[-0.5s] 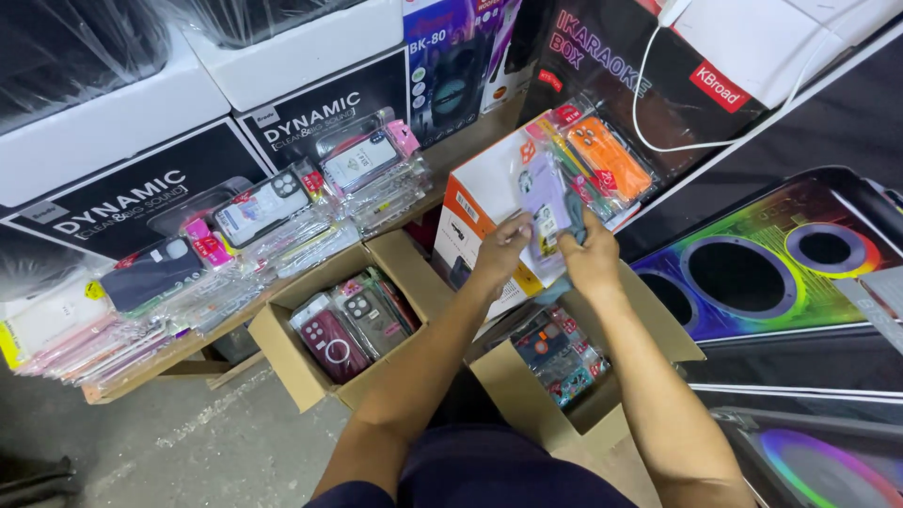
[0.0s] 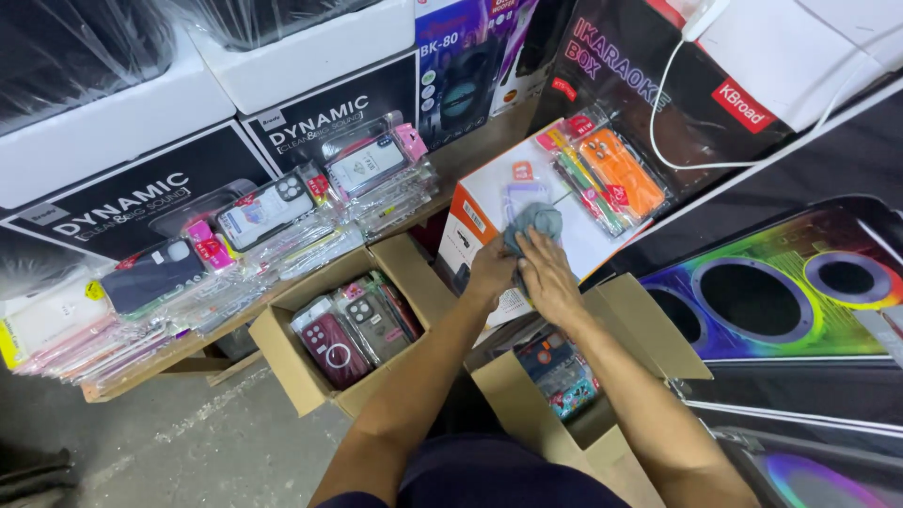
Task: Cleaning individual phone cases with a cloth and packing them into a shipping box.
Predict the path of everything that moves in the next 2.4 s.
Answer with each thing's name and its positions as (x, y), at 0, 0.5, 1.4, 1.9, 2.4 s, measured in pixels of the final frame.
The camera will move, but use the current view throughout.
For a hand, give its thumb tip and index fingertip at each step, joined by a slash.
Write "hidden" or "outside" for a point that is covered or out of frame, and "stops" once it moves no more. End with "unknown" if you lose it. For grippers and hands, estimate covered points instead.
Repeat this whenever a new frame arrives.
lavender phone case in clear packaging: (526, 219) (525, 239) (491, 203) (411, 284) (372, 314)
grey-blue cleaning cloth: (535, 224) (536, 187) (576, 250) stops
left hand: (518, 259)/(512, 232) (525, 265)/(514, 240) (495, 270)/(483, 239) (408, 316)/(389, 304) (379, 344)/(368, 336)
right hand: (522, 259)/(516, 231) (525, 205)/(531, 184) (508, 247)/(504, 235) (419, 299)/(425, 296) (396, 328)/(399, 309)

